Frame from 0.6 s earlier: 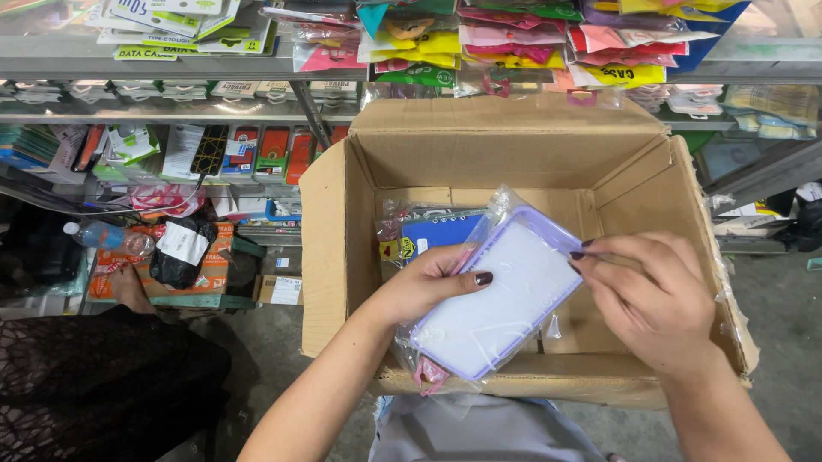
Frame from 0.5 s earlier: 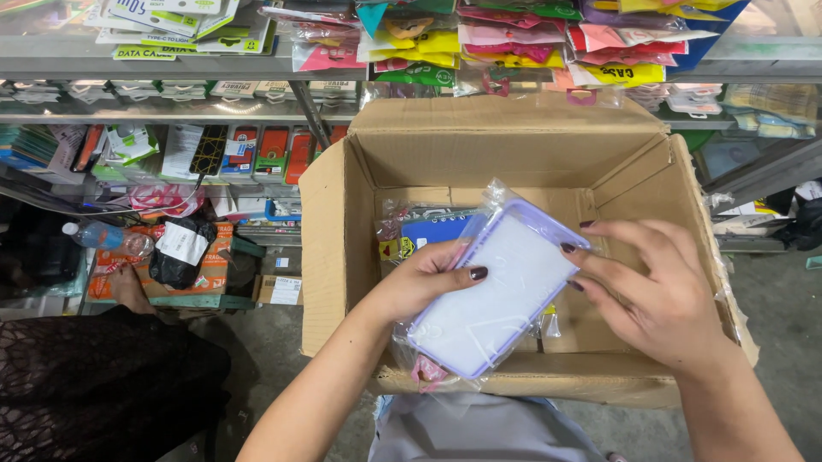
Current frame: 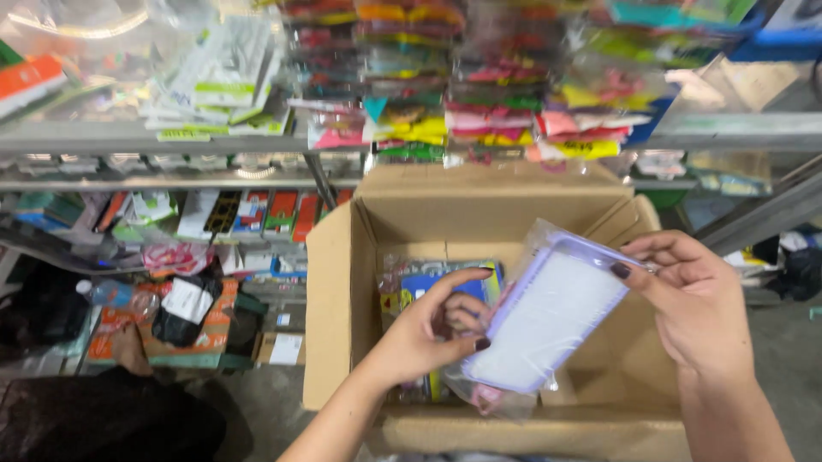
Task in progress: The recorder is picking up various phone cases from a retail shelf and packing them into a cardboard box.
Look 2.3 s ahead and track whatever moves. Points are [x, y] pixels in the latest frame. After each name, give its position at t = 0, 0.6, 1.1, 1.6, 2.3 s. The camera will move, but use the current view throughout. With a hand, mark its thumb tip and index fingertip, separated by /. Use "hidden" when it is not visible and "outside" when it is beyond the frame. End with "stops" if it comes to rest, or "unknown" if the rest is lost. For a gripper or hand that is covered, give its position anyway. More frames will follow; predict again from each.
purple-rimmed phone case in clear plastic bag: [546, 314] outside outside hidden hidden
left hand: [485, 347]/[493, 286] outside outside unknown
right hand: [625, 271]/[629, 247] [588, 33]/outside outside [590, 61]/[594, 56] [522, 317]/[517, 314]

